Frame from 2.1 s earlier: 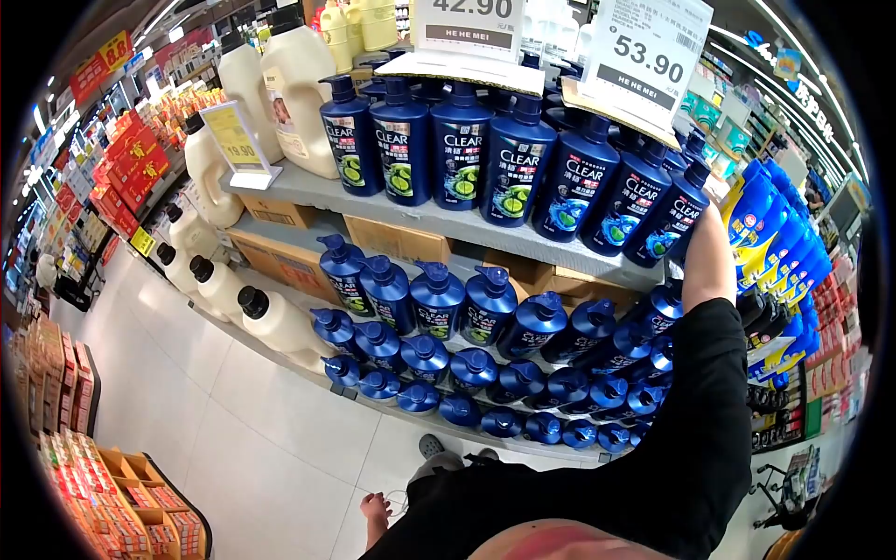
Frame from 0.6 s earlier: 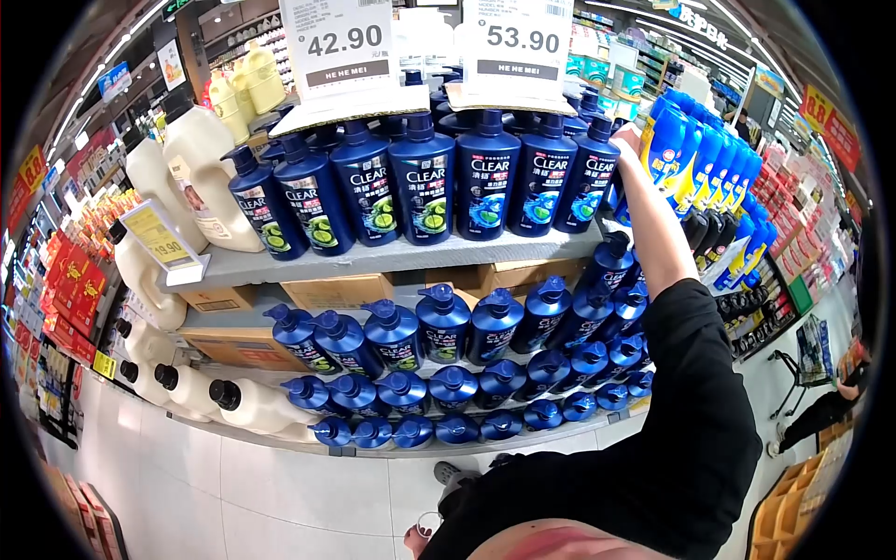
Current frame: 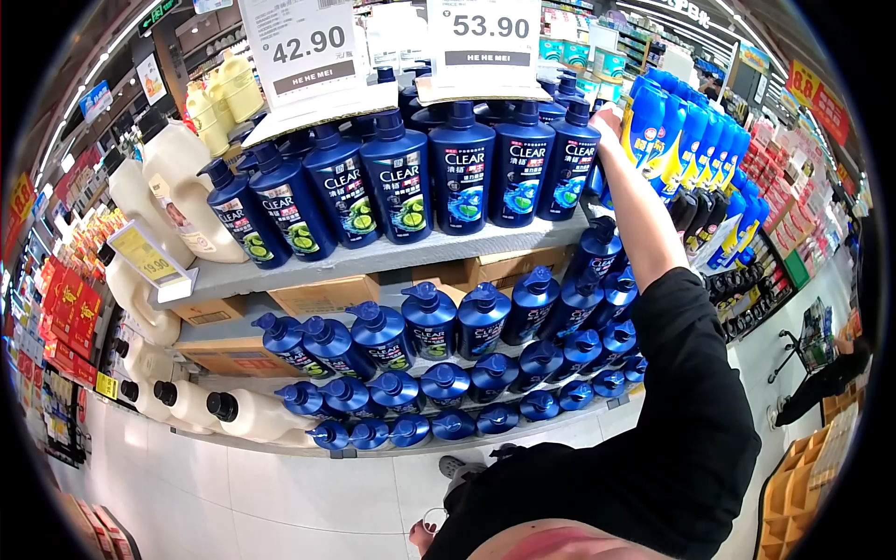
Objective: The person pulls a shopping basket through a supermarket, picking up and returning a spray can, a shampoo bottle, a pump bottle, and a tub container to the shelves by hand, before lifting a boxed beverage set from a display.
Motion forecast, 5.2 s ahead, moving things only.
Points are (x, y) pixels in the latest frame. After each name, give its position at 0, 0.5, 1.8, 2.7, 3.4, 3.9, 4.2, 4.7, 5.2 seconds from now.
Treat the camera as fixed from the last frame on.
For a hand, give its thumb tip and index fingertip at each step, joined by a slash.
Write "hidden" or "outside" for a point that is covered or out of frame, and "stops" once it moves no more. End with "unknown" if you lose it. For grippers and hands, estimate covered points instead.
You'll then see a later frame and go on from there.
right hand: (570, 119)/(596, 116) (573, 115)/(601, 112) (594, 124)/(601, 104) (601, 144)/(608, 115) (602, 145)/(614, 119) (602, 133)/(615, 117) (603, 134)/(600, 109) (604, 145)/(591, 112) (595, 145)/(586, 110)

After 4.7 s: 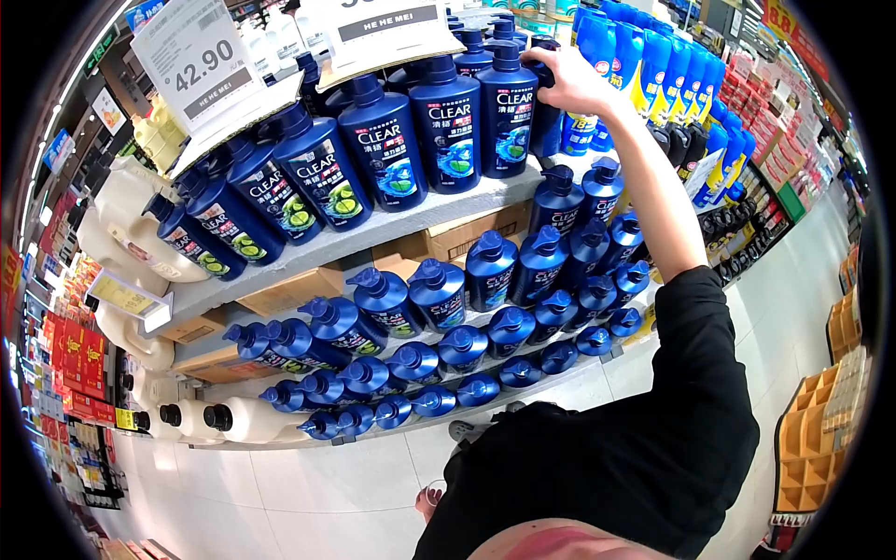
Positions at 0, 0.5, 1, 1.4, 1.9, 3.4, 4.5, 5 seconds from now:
dark blue CLEAR shampoo bottle: (547, 102) (548, 103) (546, 102) (547, 104) (544, 101) (709, 159) hidden hidden
left hand: (424, 485)/(425, 483) (423, 486)/(425, 483) (424, 488)/(425, 487) (424, 489)/(424, 488) (428, 489)/(427, 487) (430, 474)/(429, 471) (613, 402)/(610, 406) (661, 360)/(656, 363)
right hand: (545, 87)/(524, 54) (537, 89)/(519, 52) (530, 78)/(518, 48) (544, 77)/(528, 44) (542, 85)/(524, 46) (688, 299)/(702, 292) (844, 362)/(849, 356) (836, 287)/(839, 279)

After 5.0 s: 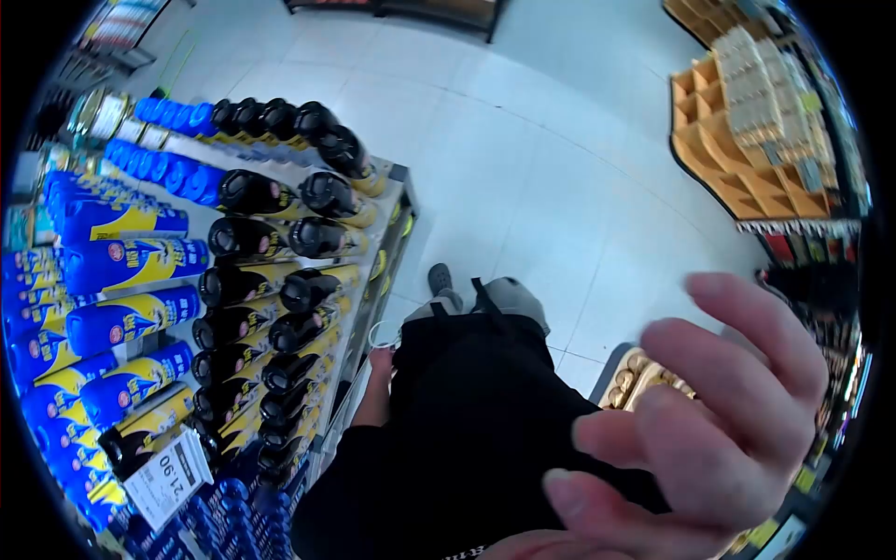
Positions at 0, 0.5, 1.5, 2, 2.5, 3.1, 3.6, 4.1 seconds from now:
left hand: (391, 348)/(392, 349) (404, 279)/(403, 284) (340, 100)/(340, 105) outside outside (182, 39)/(176, 53) (192, 56)/(198, 58) (161, 44)/(164, 45)
right hand: (587, 370)/(600, 359) outside outside outside outside outside (189, 11)/(191, 12) (190, 36)/(200, 35)

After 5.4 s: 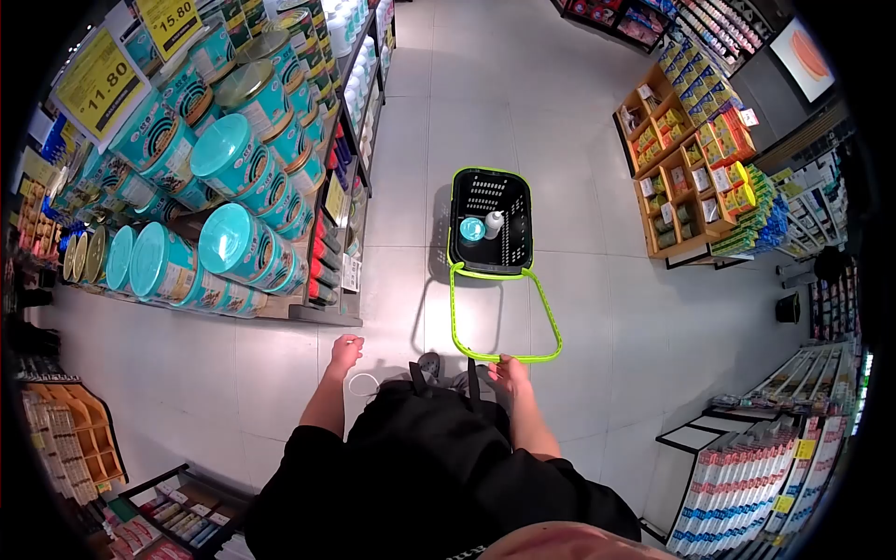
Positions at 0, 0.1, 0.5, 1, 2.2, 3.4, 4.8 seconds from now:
black shopping basket with green handle: (491, 221) (492, 206) (505, 146) (502, 96) outside stops
white pump bottle with green label: (494, 224) (494, 224) (494, 224) (494, 224) (494, 224) (472, 71) outside
left hand: (362, 339)/(360, 339) (355, 330)/(353, 331) (363, 326)/(361, 334) (404, 214)/(402, 220) (388, 127)/(390, 134) (407, 58)/(399, 65) outside/(385, 1)
right hand: (502, 355)/(498, 356) (502, 335)/(497, 337) (520, 246)/(514, 250) (532, 164)/(531, 171) (534, 110)/(537, 114) (474, 71)/(481, 73) outside

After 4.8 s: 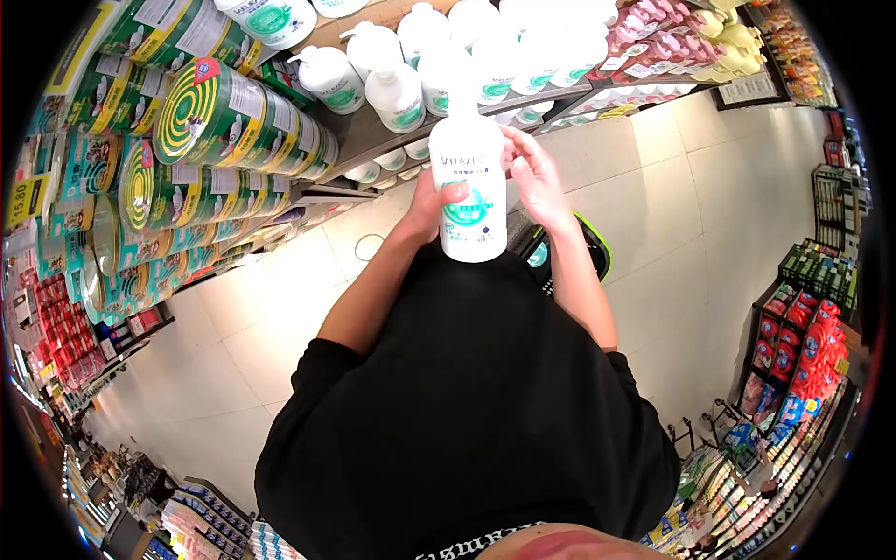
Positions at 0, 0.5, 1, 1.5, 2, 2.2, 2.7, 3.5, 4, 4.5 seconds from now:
white pump bottle with green label: (469, 185) (484, 181) (500, 176) (548, 189) (533, 181) (507, 168) (427, 172) (338, 145) (348, 120) (346, 125)
left hand: (464, 187)/(483, 166) (486, 175)/(495, 164) (494, 154)/(490, 146) (494, 172)/(504, 169) (485, 202)/(467, 174) (500, 219)/(473, 161) (411, 219)/(431, 164) (365, 144)/(333, 134) (374, 128)/(334, 124) (398, 191)/(376, 176)
right hand: (504, 160)/(500, 129) (530, 165)/(534, 162) (503, 175)/(514, 145) (594, 178)/(531, 151) (570, 170)/(519, 149) (503, 165)/(525, 143) (424, 158)/(452, 106) (335, 163)/(319, 117) (441, 155)/(450, 122) (565, 296)/(572, 298)

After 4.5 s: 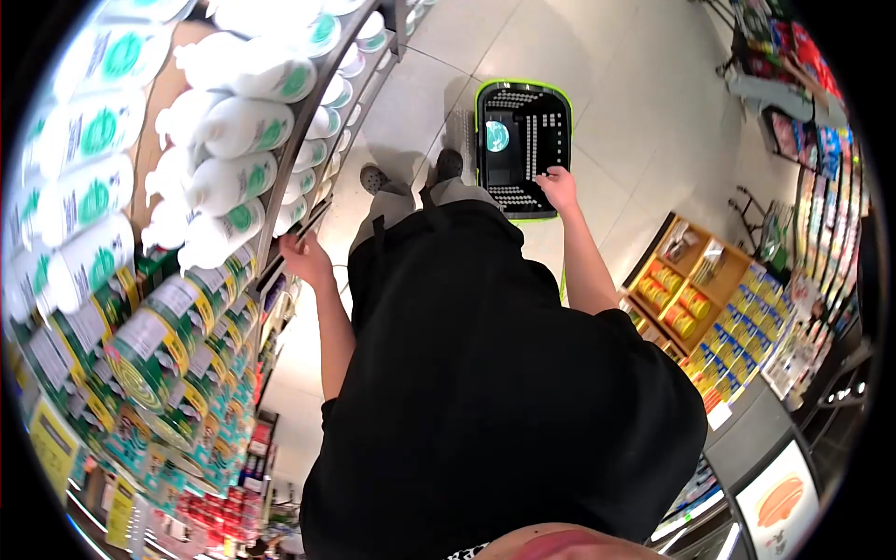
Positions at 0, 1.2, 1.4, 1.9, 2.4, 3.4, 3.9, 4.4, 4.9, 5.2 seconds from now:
teal mosquito coil tub: (497, 136) (494, 132) (501, 127) (531, 149) (365, 326) (325, 434) (339, 458) (321, 480) (287, 468) (279, 485)
left hand: (310, 231)/(286, 234) (379, 244)/(367, 248) (376, 255)/(365, 258) (369, 283)/(354, 290) (353, 356)/(313, 341) (327, 459)/(315, 435) (346, 475)/(328, 456) (332, 496)/(320, 476) (304, 502)/(291, 487) (286, 498)/(280, 478)
right hand: (537, 178)/(547, 171) (486, 144)/(487, 118) (493, 140)/(509, 117) (530, 166)/(562, 130) (377, 349)/(362, 287) (333, 451)/(309, 432) (337, 465)/(315, 457) (319, 503)/(298, 483) (286, 490)/(273, 467) (279, 502)/(258, 485)

